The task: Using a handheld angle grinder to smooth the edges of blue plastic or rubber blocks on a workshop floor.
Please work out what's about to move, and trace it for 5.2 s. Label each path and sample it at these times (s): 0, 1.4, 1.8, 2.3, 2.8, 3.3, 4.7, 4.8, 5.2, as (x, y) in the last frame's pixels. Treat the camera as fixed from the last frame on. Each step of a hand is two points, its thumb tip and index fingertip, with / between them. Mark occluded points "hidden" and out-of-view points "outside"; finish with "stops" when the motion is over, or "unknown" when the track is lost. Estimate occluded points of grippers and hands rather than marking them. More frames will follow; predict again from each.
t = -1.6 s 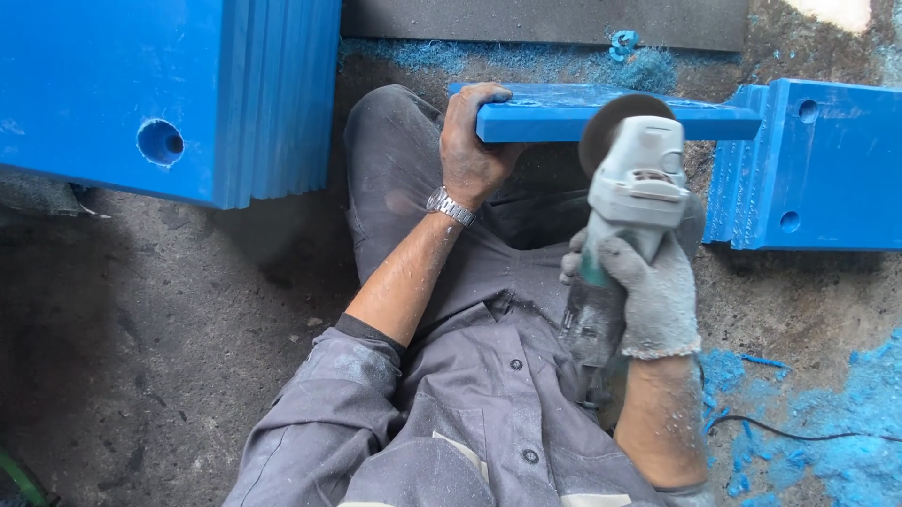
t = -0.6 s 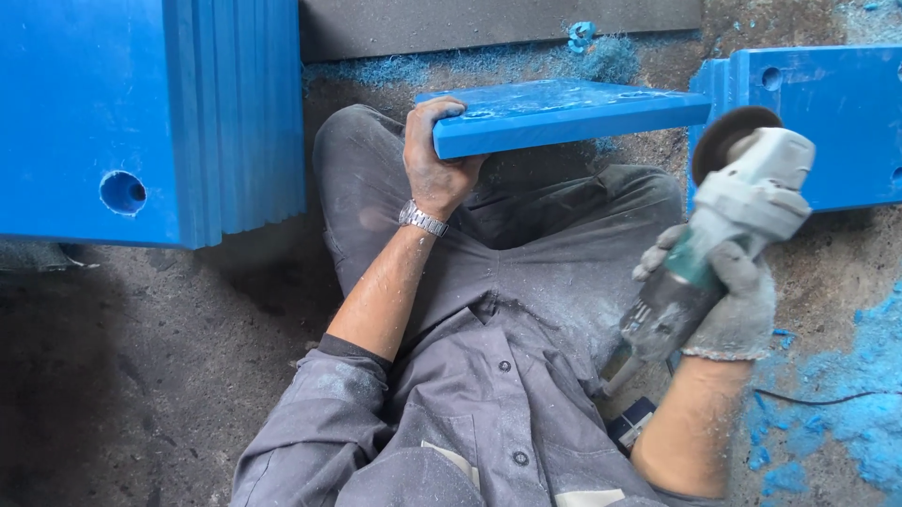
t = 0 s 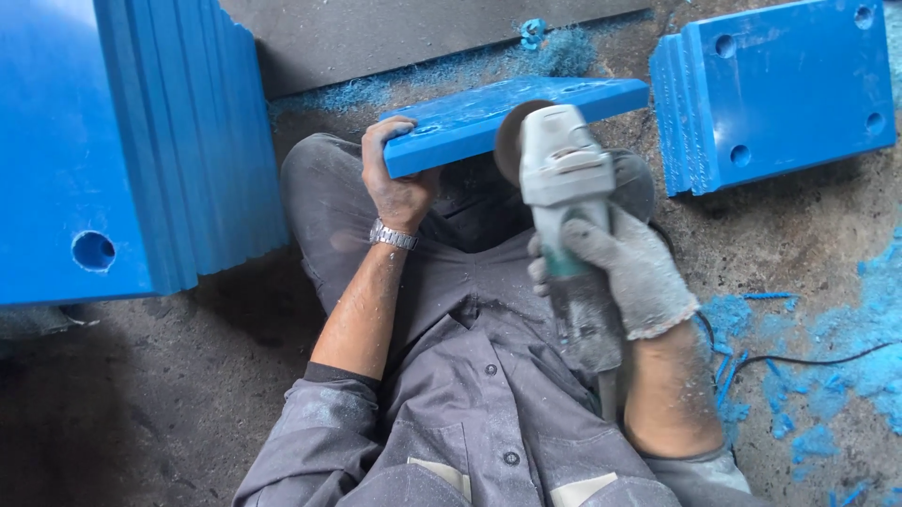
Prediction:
angle grinder: (571, 218) (726, 269) (720, 253) (726, 263) stops
blue plastic block with four holes: (507, 120) (483, 137) (493, 127) (536, 173) (458, 189) (246, 180) outside stops
left hand: (447, 151)/(407, 127) (441, 149)/(394, 137) (448, 144)/(403, 127) (450, 198)/(416, 192) (398, 251)/(368, 213) (214, 340)/(183, 289) (431, 265)/(415, 205) (527, 315)/(584, 243) (713, 454)/(789, 475)
right hand: (570, 227)/(555, 200) (665, 282)/(721, 273) (663, 276)/(704, 266) (644, 178)/(610, 181) (561, 201)/(544, 189) (423, 209)/(406, 178) (377, 73)/(406, 76) (405, 88)/(431, 86) (490, 108)/(509, 105)

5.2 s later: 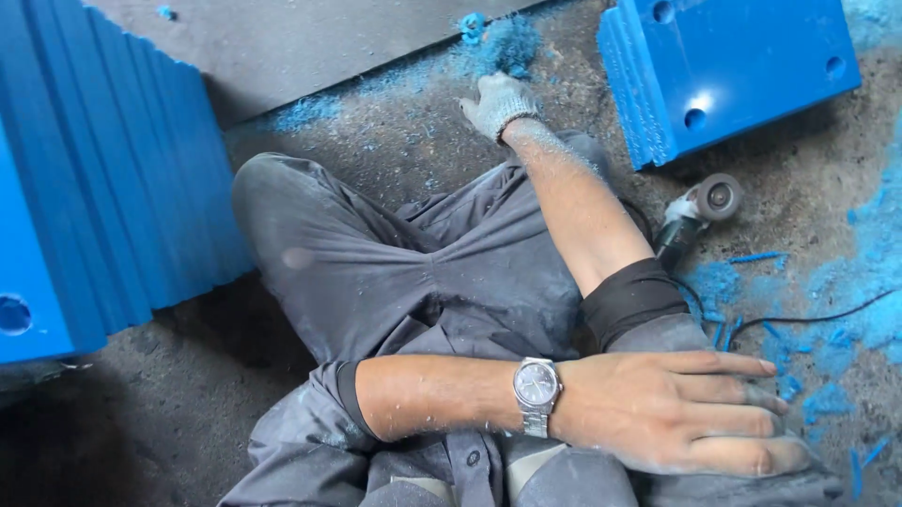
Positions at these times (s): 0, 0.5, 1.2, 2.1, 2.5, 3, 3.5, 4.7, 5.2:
angle grinder: (691, 214) (691, 214) (691, 214) (691, 214) (691, 214) (691, 214) (683, 248) (713, 200) (684, 174)
blue plastic block with four holes: (747, 56) (783, 62) (651, 95) (341, 180) (328, 107) (430, 69) (431, 70) (360, 91) (336, 123)
left hand: (702, 428)/(777, 444) (451, 255)/(442, 220) (524, 155)/(530, 139) (366, 220)/(353, 197) (362, 137)/(301, 91) (373, 122)/(297, 81) (347, 96)/(294, 67) (381, 118)/(345, 87) (389, 133)/(358, 103)
right hand: (463, 99)/(484, 93) (651, 142)/(711, 135) (598, 200)/(645, 180) (521, 209)/(510, 174) (518, 103)/(504, 71) (604, 162)/(640, 151) (630, 259)/(672, 281) (686, 272)/(660, 257) (707, 202)/(656, 178)

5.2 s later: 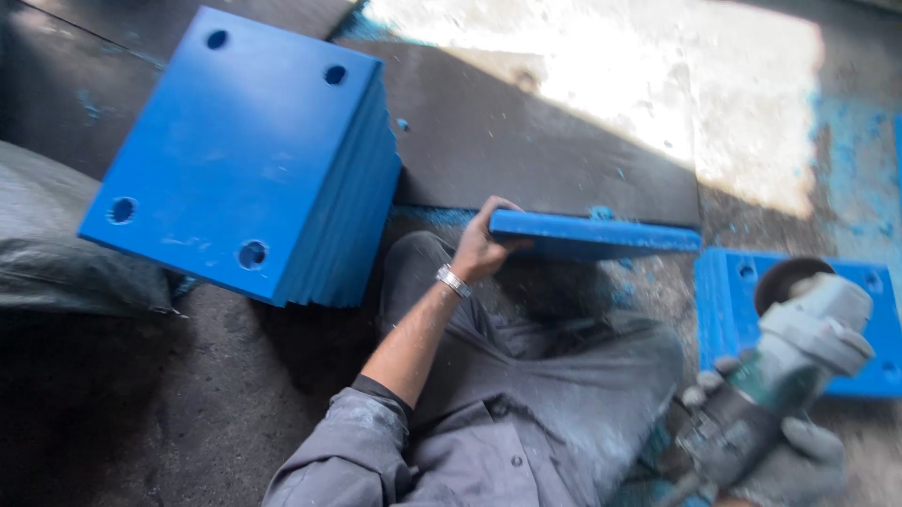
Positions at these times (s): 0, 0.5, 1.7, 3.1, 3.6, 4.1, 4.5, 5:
angle grinder: (778, 373) (749, 303) (674, 266) (727, 282) (600, 295) (564, 318) (617, 319) (524, 278)
blue plastic block with four holes: (595, 235) (578, 243) (566, 241) (577, 242) (579, 250) (582, 249) (584, 239) (605, 235)
left hand: (531, 246)/(520, 217) (520, 255)/(507, 226) (520, 257)/(507, 227) (517, 257)/(506, 227) (526, 259)/(513, 231) (522, 258)/(515, 231) (512, 249)/(503, 222) (513, 241)/(509, 213)
right hand: (783, 407)/(735, 369) (718, 355)/(711, 320) (601, 341)/(611, 311) (697, 344)/(691, 315) (601, 344)/(602, 319) (589, 340)/(594, 312) (622, 331)/(622, 309) (556, 327)/(560, 303)

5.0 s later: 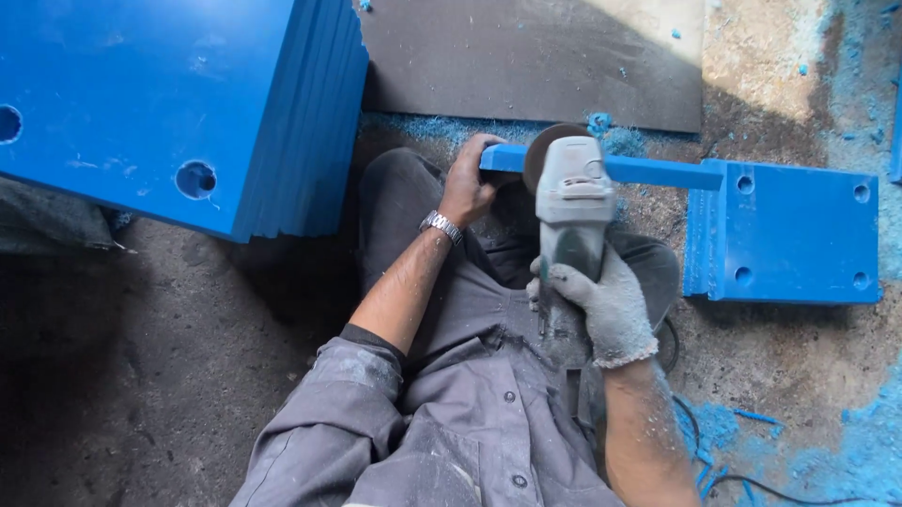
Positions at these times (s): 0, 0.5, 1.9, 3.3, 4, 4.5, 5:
angle grinder: (571, 237) (539, 225) (776, 298) hidden hidden (673, 298) (722, 276)
blue plastic block with four holes: (606, 168) (604, 162) (587, 165) (579, 146) (600, 162) (591, 171) (587, 162)
left hand: (503, 173)/(500, 140) (508, 167)/(502, 136) (497, 169)/(499, 141) (663, 175)/(674, 155) (514, 152)/(522, 131) (517, 162)/(520, 138) (505, 159)/(484, 122)
right hand: (555, 272)/(557, 244) (529, 268)/(537, 237) (783, 309)/(734, 288) unknown

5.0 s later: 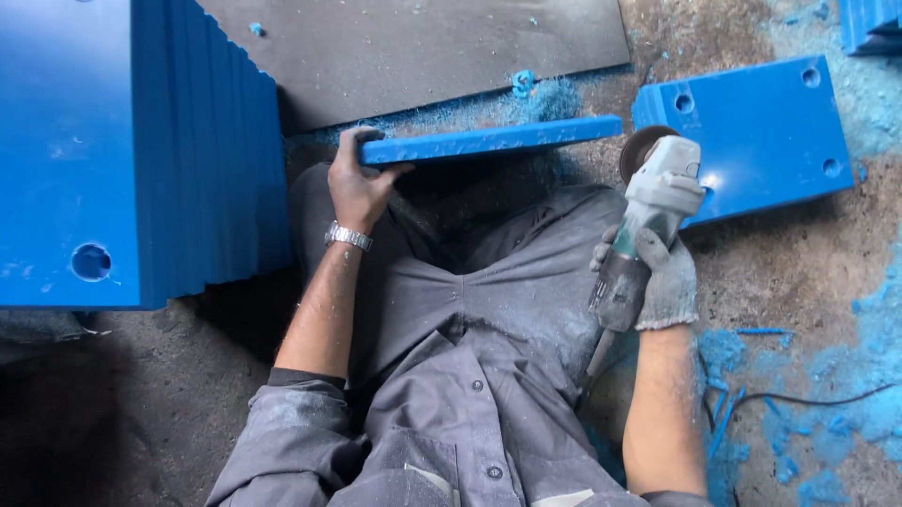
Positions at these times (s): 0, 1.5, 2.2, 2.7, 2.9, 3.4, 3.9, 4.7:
angle grinder: (648, 225) (530, 188) (475, 185) (510, 188) (430, 191) (470, 187) (448, 186) (424, 199)
blue plastic block with four holes: (490, 142) (477, 138) (495, 133) (467, 136) (487, 130) (509, 119) (507, 119) (495, 123)
left hand: (408, 162)/(374, 132) (394, 162)/(367, 138) (391, 161)/(365, 137) (387, 158)/(360, 130) (381, 156)/(359, 127) (372, 155)/(368, 129) stops
right hand: (640, 236)/(632, 211) (518, 210)/(525, 193) (467, 209)/(474, 191) (500, 201)/(500, 189) (428, 214)/(435, 195) (461, 198)/(461, 184) (433, 195)/(437, 183) (418, 215)/(422, 202)

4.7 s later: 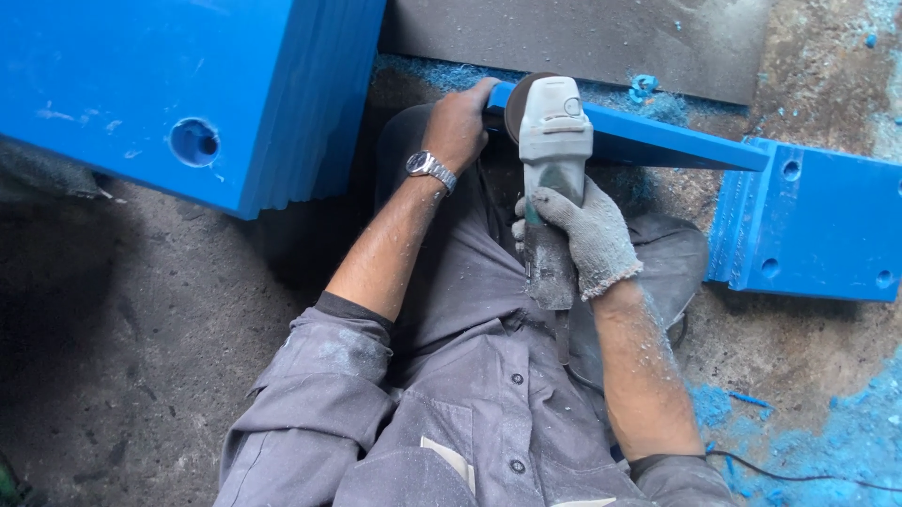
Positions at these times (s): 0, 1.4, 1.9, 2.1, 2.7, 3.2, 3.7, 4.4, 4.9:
angle grinder: (551, 183) (570, 198) (810, 271) (791, 321) (760, 329) (758, 327) (750, 310) (742, 289) (675, 266)
blue plastic block with four holes: (624, 131) (622, 137) (617, 140) (604, 135) (677, 93) (653, 106) (625, 149) (627, 166) (618, 163)
left hand: (481, 116)/(496, 86) (488, 118)/(503, 86) (498, 126)/(505, 88) (503, 127)/(503, 91) (737, 82)/(746, 34) (718, 158)/(749, 116) (557, 135)/(558, 89) (549, 158)/(556, 123) (541, 152)/(557, 123)
right hand: (543, 196)/(542, 184) (570, 199)/(556, 187) (836, 260)/(792, 243) (796, 323)/(769, 298) (762, 343)/(742, 302) (748, 345)/(733, 303) (754, 331)/(724, 287) (736, 298)/(729, 261) (653, 286)/(652, 255)

